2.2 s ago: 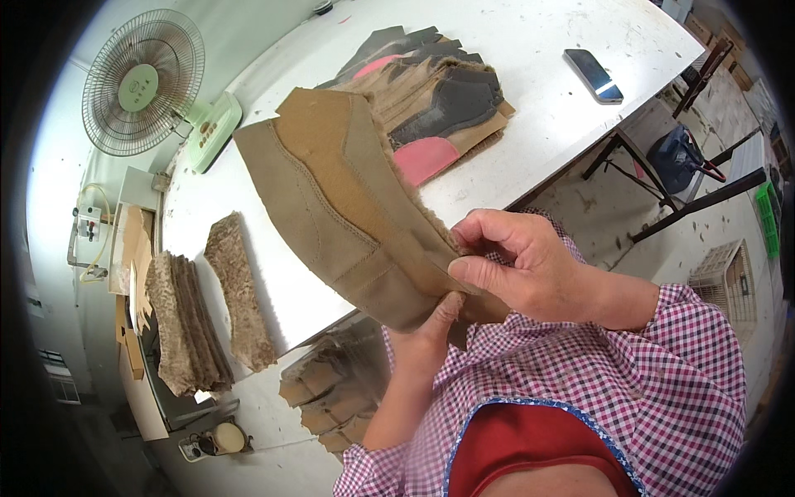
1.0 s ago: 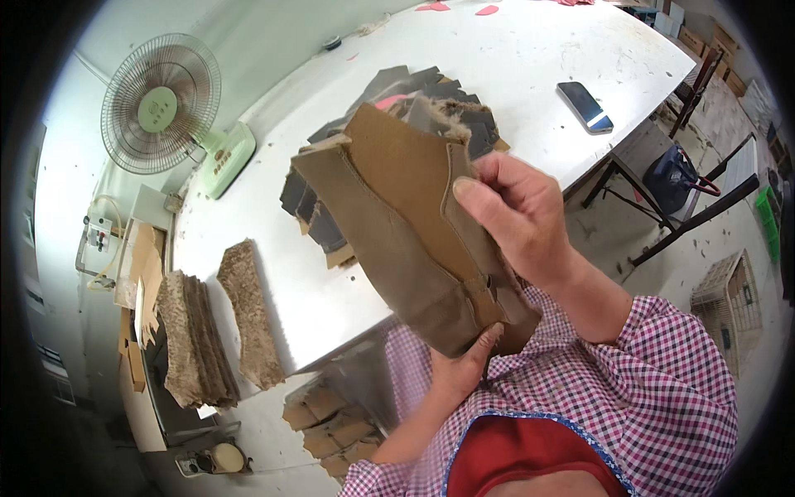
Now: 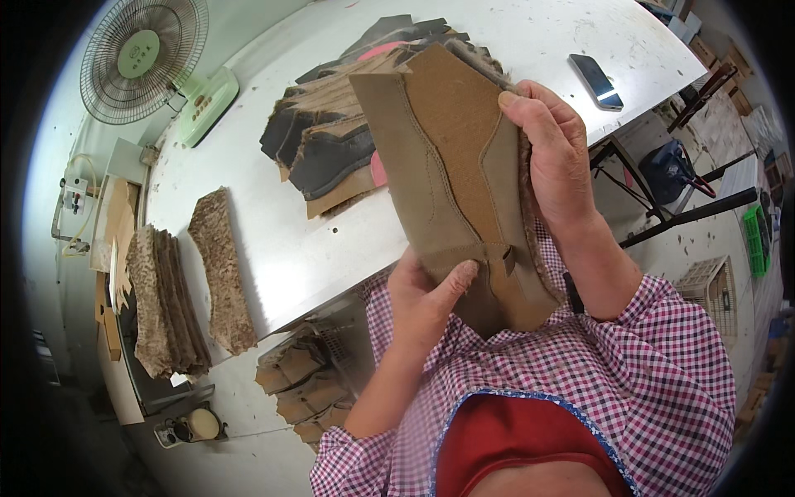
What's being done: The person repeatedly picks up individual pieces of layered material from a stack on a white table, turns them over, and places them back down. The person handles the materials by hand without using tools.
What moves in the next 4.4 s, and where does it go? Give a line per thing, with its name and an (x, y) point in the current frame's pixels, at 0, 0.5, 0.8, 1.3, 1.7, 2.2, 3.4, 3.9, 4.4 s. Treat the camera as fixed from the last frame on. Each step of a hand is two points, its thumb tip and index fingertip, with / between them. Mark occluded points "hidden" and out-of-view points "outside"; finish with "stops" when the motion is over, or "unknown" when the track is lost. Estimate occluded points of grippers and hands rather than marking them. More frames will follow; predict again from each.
tan boot upper with brown fur lining: (460, 193) (459, 205) (371, 158) (421, 210) (423, 203) (409, 218) (414, 204) (455, 187) (454, 189)
left hand: (465, 268)/(450, 234) (447, 278)/(437, 231) (341, 266)/(330, 233) (443, 247)/(443, 231) (407, 262)/(400, 243) (321, 234)/(317, 241) (337, 233)/(324, 210) (416, 205)/(416, 181) (449, 193)/(435, 165)
right hand: (511, 95)/(512, 125) (503, 102)/(511, 134) (471, 91)/(457, 100) (471, 154)/(471, 154) (438, 209)/(418, 192) (438, 227)/(420, 198) (391, 270)/(374, 220) (438, 237)/(427, 186) (503, 172)/(506, 131)

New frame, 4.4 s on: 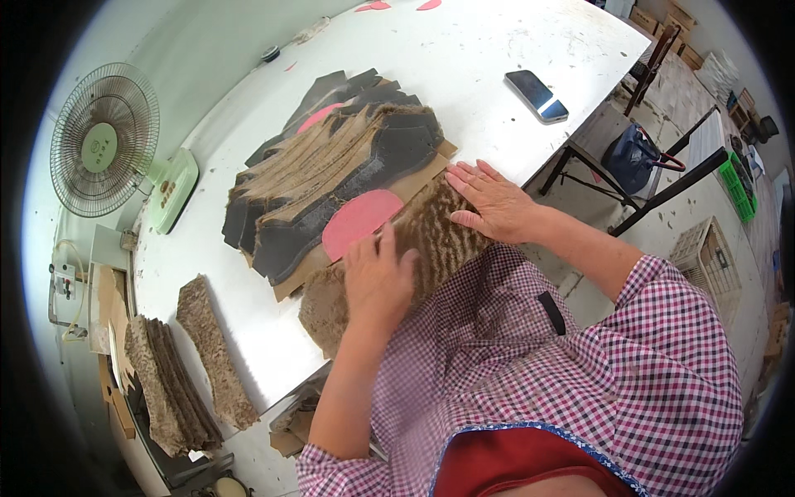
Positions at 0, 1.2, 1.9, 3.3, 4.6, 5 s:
tan boot upper with brown fur lining: (404, 255) (398, 316) (231, 330) (217, 360) stops
tan boot upper with striped fur lining: (354, 205) (354, 205) (354, 205) (381, 229) (368, 280) (382, 270)
left hand: (406, 253)/(388, 228) (400, 280)/(395, 282) (203, 330)/(220, 335) (371, 254)/(371, 253) (360, 302)/(367, 276) (351, 351)/(357, 299)
right hand: (455, 218)/(453, 174) (442, 267)/(437, 252) (443, 211)/(426, 214) (369, 208)/(374, 214) (423, 251)/(423, 242) (420, 223)/(416, 230)

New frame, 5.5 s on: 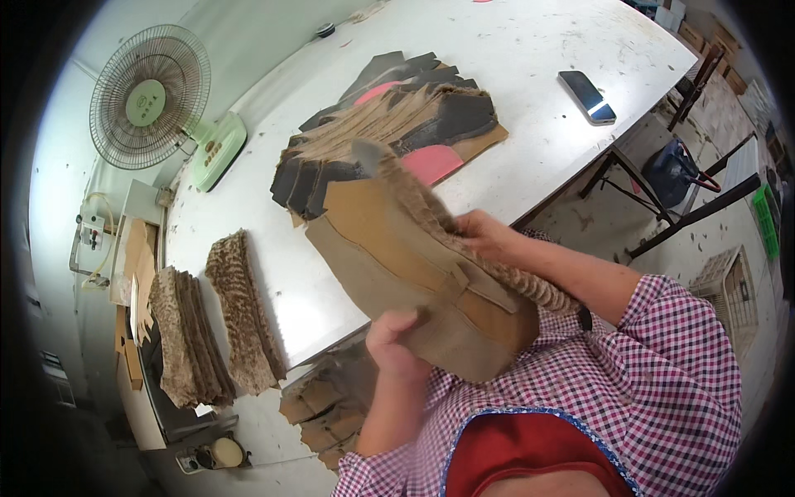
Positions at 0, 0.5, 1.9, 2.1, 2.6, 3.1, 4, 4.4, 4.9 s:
tan boot upper with striped fur lining: (429, 267) (401, 272) (403, 288) (408, 276) (419, 287) (428, 305) (389, 316) (397, 310) (408, 323)
left hand: (403, 317)/(415, 265) (399, 327)/(415, 270) (336, 281)/(351, 247) (344, 293)/(362, 253) (355, 329)/(368, 281) (382, 339)/(394, 278) (340, 347)/(352, 293) (365, 333)/(379, 289) (393, 335)/(405, 288)
right hand: (434, 240)/(430, 237) (462, 265)/(455, 247) (474, 277)/(471, 265) (455, 218)/(432, 206) (442, 187)/(428, 186) (369, 255)/(358, 248) (449, 315)/(449, 298) (448, 301)/(449, 285) (443, 306)/(450, 291)

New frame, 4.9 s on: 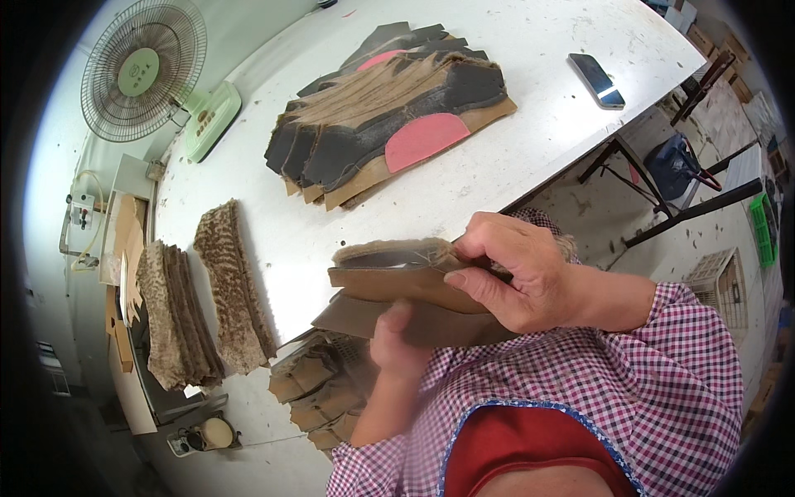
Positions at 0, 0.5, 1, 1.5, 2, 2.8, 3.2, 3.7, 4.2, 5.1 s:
tan boot upper with striped fur lining: (416, 296) (431, 295) (414, 192) (406, 244) (398, 238) (365, 258) (366, 253) (350, 244) (355, 234) (370, 215)
left hand: (395, 310)/(409, 259) (410, 313)/(422, 259) (484, 334)/(490, 301) (446, 330)/(437, 279) (449, 343)/(439, 271) (419, 319)/(394, 258) (427, 320)/(400, 264) (427, 290)/(391, 256) (446, 294)/(413, 261) (488, 299)/(466, 272)
right hand: (455, 278)/(464, 262) (459, 267)/(470, 267) (463, 67)/(430, 75) (473, 229)/(455, 241) (434, 214)/(429, 215) (465, 260)/(465, 237) (481, 280)/(485, 265) (466, 274)/(471, 256) (460, 274)/(464, 259) (466, 246)/(477, 238)

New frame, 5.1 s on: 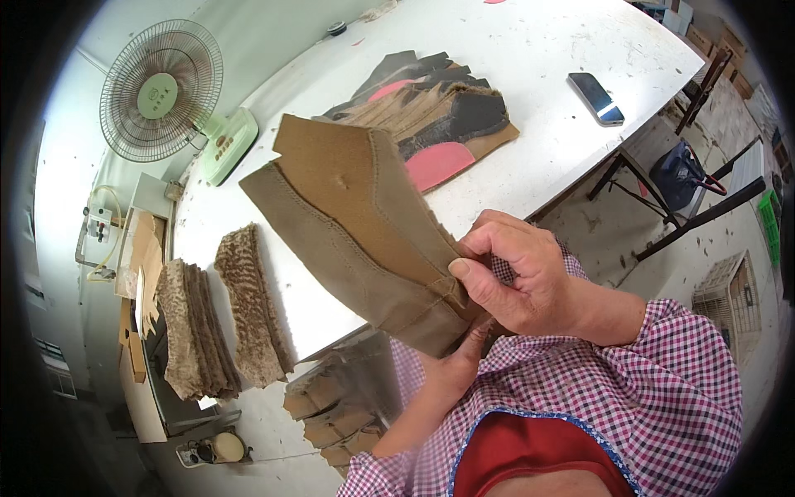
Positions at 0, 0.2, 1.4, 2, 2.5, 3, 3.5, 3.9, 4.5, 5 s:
tan boot upper with striped fur lining: (379, 242) (388, 231) (403, 249) (406, 258) (413, 276) (350, 242) (437, 236) (443, 238) (439, 248) (467, 222)
left hand: (489, 317)/(468, 292) (498, 317)/(484, 297) (467, 307)/(451, 278) (416, 297)/(399, 267) (408, 304)/(401, 280) (387, 295)/(355, 261) (467, 282)/(463, 273) (377, 285)/(378, 263) (360, 264)/(358, 268) (357, 267)/(346, 242)
right hand: (462, 269)/(472, 262) (466, 246)/(476, 248) (475, 273)/(477, 261) (492, 287)/(493, 276) (499, 294)/(498, 284) (473, 276)/(469, 264) (468, 242)/(460, 233) (440, 238)/(427, 226) (444, 244)/(427, 228) (410, 286)/(401, 251)

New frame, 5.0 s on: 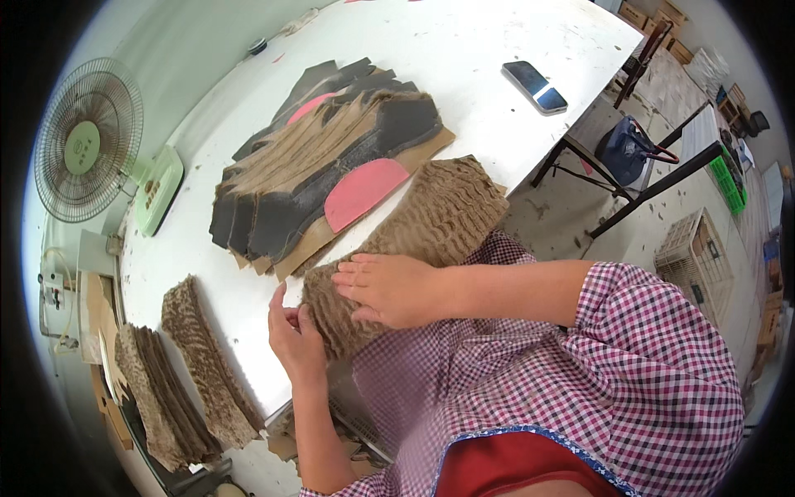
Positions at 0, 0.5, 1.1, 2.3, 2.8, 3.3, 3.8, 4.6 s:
tan boot upper with striped fur lining: (404, 248) (410, 254) (416, 251) (397, 266) (398, 262) (207, 371) stops
left hand: (301, 311)/(284, 287) (394, 259)/(390, 231) (402, 270)/(400, 236) (372, 291)/(335, 253) (393, 255)/(372, 238) (186, 356)/(190, 370) (212, 281)/(200, 271) (278, 225)/(263, 221)
right hand: (357, 324)/(341, 288) (451, 188)/(451, 167) (467, 186)/(473, 181) (451, 222)/(445, 169) (455, 192)/(450, 157) (463, 189)/(458, 156) (383, 199)/(375, 183) (345, 182)/(354, 181)

